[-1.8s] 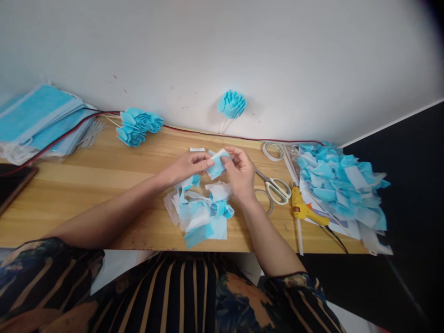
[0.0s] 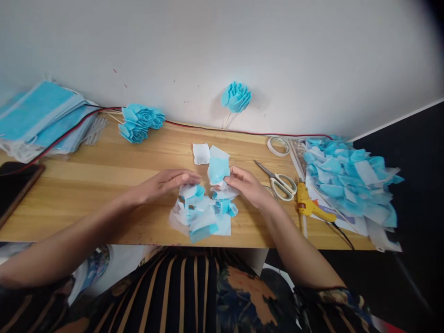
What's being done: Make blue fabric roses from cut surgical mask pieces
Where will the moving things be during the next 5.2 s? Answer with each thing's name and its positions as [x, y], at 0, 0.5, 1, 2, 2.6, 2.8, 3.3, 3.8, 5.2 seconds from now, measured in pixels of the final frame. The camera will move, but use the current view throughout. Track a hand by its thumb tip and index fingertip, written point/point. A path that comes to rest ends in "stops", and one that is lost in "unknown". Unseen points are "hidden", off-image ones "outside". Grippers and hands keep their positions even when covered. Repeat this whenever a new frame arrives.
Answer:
blue and white fabric square: [219, 170] [225, 169] [211, 148] [210, 152] [214, 158] [218, 162] [221, 165] stops
small pile of blue and white mask pieces: [203, 212] [207, 223] stops
thin white tape roll: [268, 196] [268, 196] [268, 196] [268, 196] [268, 196] [268, 196] hidden hidden [225, 149]
white-handled scissors: [277, 181] [277, 181] [277, 181] [277, 181] [277, 181] [277, 181] [277, 181] [277, 181] [269, 171]
left hand: [191, 177]/[201, 182] [193, 165]/[202, 168] [210, 146]/[205, 152] [211, 150]/[207, 154] [213, 154]/[211, 156] [210, 148]/[209, 148] [200, 156]/[206, 156] [196, 152]/[203, 148] [219, 156]/[217, 160]
right hand: [222, 178]/[222, 180] [227, 178]/[226, 179] [223, 151]/[219, 159] [215, 162]/[211, 148] [226, 159]/[225, 144] [229, 158]/[228, 160] [229, 159]/[223, 157] [229, 155]/[223, 144] [266, 161]/[259, 155]

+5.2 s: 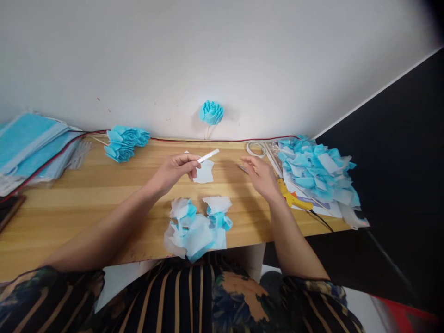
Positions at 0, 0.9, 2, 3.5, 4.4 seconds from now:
thin white tape roll: [206, 157] [196, 146] [197, 148] [204, 152] [201, 156]
white-handled scissors: [248, 172] [240, 163] [220, 179] [223, 176] [218, 179]
left hand: [201, 164]/[200, 168] [187, 149]/[193, 157] [187, 153]/[196, 158] [196, 164]/[200, 162] [198, 160]/[195, 171]
right hand: [244, 164]/[239, 160] [238, 168]/[240, 148] [220, 192]/[208, 184] [221, 184]/[208, 182] [214, 193]/[204, 182]

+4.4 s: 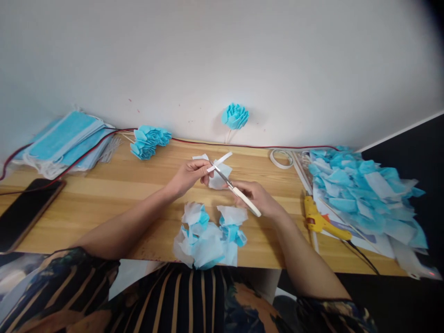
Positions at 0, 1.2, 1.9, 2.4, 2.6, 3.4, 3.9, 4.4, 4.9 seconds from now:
thin white tape roll: [220, 162] [219, 158] [221, 160] [221, 160] [221, 160] [220, 161] [221, 166] [221, 159] [218, 130]
white-handled scissors: [235, 190] [242, 191] [242, 190] [242, 189] [242, 189] [241, 191] [239, 190] [241, 195] [255, 203]
left hand: [216, 167]/[211, 177] [210, 163]/[213, 172] [213, 166]/[214, 176] [213, 167]/[214, 177] [214, 167]/[213, 178] [215, 165]/[210, 178] [215, 168]/[208, 178] [217, 164]/[221, 171] [216, 132]/[220, 138]
right hand: [229, 203]/[220, 189] [246, 199]/[223, 192] [245, 198]/[224, 193] [243, 195]/[224, 194] [243, 195]/[224, 193] [235, 197]/[223, 193] [229, 201]/[224, 190] [229, 202]/[227, 194] [238, 200]/[236, 191]

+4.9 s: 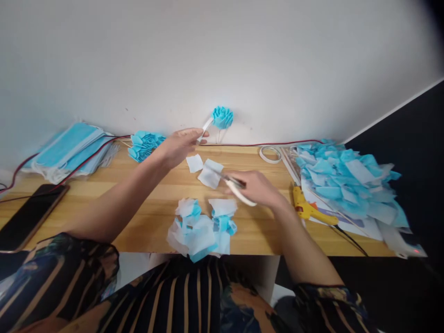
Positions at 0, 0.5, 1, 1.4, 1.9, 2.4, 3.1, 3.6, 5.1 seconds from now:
blue and white fabric square: [210, 177] [210, 177] [210, 177] [210, 177] [210, 177] [203, 168] [208, 171] stops
thin white tape roll: [205, 130] [247, 161] stops
white-handled scissors: [232, 185] [303, 182] [280, 199] [269, 189] [262, 190] [255, 191] stops
left hand: [202, 131]/[208, 137] [246, 170]/[244, 173] [236, 160]/[238, 153] [192, 161]/[197, 161] [191, 182]/[198, 183] [190, 172]/[194, 162] [207, 167]/[205, 164] [204, 172]/[207, 157] [203, 172]/[206, 173]
right hand: [226, 191]/[226, 184] [300, 179]/[291, 175] [280, 189]/[273, 193] [273, 184]/[268, 189] [233, 174]/[232, 178] [217, 169]/[215, 169] [217, 158]/[211, 157] [219, 165]/[217, 165] [221, 167]/[218, 168]

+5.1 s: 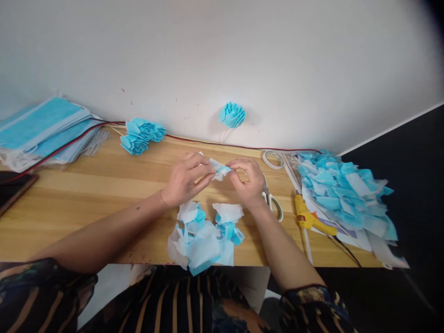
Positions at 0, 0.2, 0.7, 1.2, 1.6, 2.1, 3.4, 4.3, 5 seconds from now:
blue and white fabric square: [219, 169] [220, 170] [215, 173] [216, 174] [218, 174] [214, 165] [206, 165] [208, 166] [213, 174]
left hand: [212, 173]/[215, 174] [212, 172]/[213, 174] [217, 179]/[218, 166] [214, 175]/[214, 179] [214, 173]/[211, 179] [211, 164]/[210, 169] [208, 161]/[208, 159] [212, 168]/[211, 164] [213, 177]/[215, 163]
right hand: [231, 169]/[229, 170] [232, 167]/[230, 169] [224, 169]/[222, 167] [221, 171]/[220, 173] [226, 166]/[223, 168] [220, 169]/[220, 172] [219, 174]/[211, 166] [217, 172]/[216, 174] [224, 169]/[218, 158]

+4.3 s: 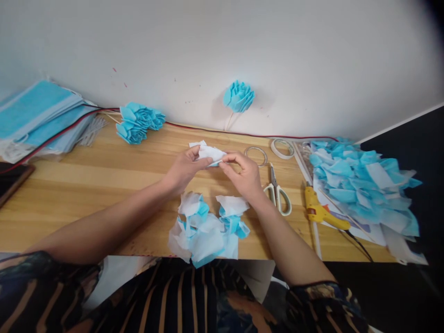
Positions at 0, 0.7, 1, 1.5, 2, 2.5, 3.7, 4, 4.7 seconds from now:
blue and white fabric square: [212, 155] [216, 165] [215, 167] [221, 161] [222, 160] [216, 154] [217, 155] [218, 157] [220, 163]
left hand: [216, 158]/[214, 153] [216, 168]/[219, 153] [216, 170]/[221, 149] [216, 153]/[213, 162] [220, 162]/[220, 163] [213, 155]/[213, 160] [214, 155]/[212, 162] [214, 155]/[213, 161] [220, 163]/[217, 166]
right hand: [221, 163]/[221, 164] [229, 159]/[222, 147] [219, 165]/[217, 154] [229, 156]/[227, 159] [230, 153]/[229, 157] [235, 151]/[229, 144] [235, 150]/[227, 144] [238, 149]/[231, 144] [231, 154]/[227, 144]

